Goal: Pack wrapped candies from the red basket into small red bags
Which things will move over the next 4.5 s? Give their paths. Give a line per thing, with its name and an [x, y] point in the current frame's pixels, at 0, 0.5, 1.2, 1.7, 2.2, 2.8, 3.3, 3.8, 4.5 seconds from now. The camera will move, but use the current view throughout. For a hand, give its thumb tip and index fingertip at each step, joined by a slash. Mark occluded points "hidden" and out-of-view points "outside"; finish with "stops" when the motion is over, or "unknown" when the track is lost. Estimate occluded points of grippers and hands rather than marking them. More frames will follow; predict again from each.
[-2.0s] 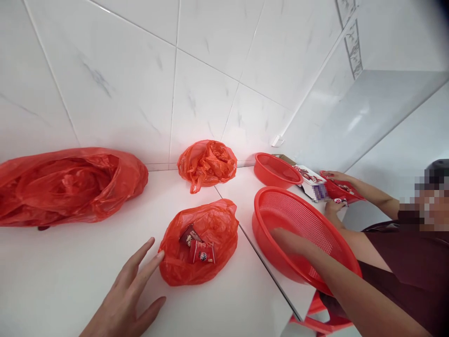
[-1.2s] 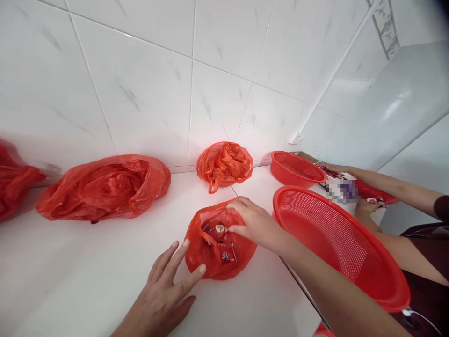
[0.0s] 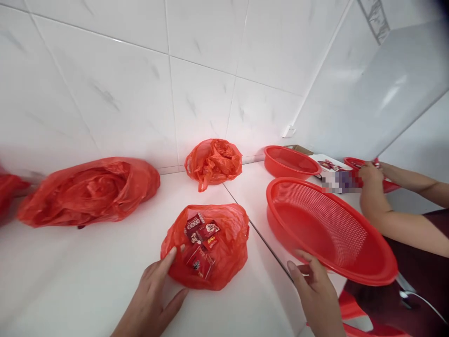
small red plastic bag: [206, 246] [204, 250] [208, 243] [209, 248] [188, 252] [198, 224] [199, 233] [199, 232] [192, 247]
left hand: [180, 286]/[173, 249] [176, 281]/[192, 252] [136, 170]/[137, 142] [90, 238]/[108, 168] [186, 244]/[191, 234] [175, 213]/[180, 216] [199, 234]/[202, 214] [180, 219]/[186, 220] [188, 227]/[194, 232]
right hand: [291, 264]/[294, 257] [242, 228]/[242, 221] [293, 202]/[296, 202] [286, 241]/[287, 222] [210, 233]/[211, 214] [228, 201]/[223, 204] [203, 221]/[209, 226] [232, 205]/[225, 207] [194, 231]/[195, 234]

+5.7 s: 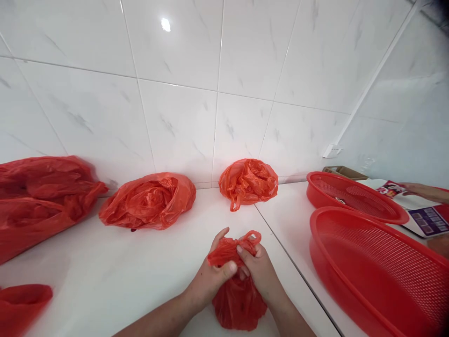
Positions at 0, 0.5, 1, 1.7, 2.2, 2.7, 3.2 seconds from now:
small red plastic bag: [237, 286] [234, 289] [239, 288] [252, 283] [260, 286] [94, 270] [19, 286]
left hand: [239, 260]/[232, 230] [226, 241]/[230, 235] [233, 262]/[241, 241] [250, 330]/[264, 323] [255, 312]/[253, 290] [70, 298]/[86, 278] [49, 283]/[38, 263]
right hand: [238, 244]/[240, 257] [234, 258]/[226, 246] [240, 252]/[233, 242] [263, 237]/[258, 232] [261, 236]/[259, 233] stops

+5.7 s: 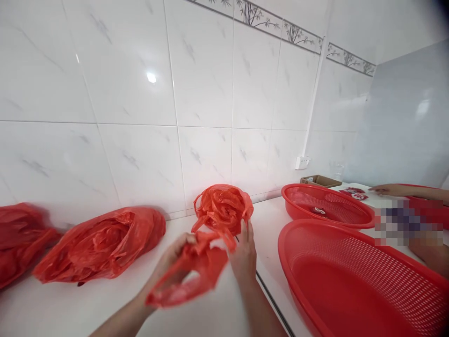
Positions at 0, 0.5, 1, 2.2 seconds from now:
small red plastic bag: [195, 266] [206, 277] [182, 256] [191, 266]
left hand: [195, 244]/[200, 246] [194, 336]/[188, 273] [165, 278]/[145, 253] [172, 286]/[167, 286]
right hand: [235, 240]/[243, 220] [225, 265]/[218, 270] [240, 260]/[241, 261] [228, 266]/[223, 256]

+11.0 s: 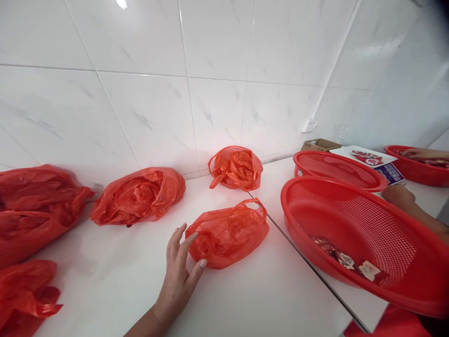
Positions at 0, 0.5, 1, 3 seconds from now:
handful of wrapped candies: [346, 260] [346, 260] hidden [316, 244]
left hand: [201, 256]/[198, 236] [201, 254]/[199, 236] [203, 254]/[199, 233] [201, 253]/[202, 254]

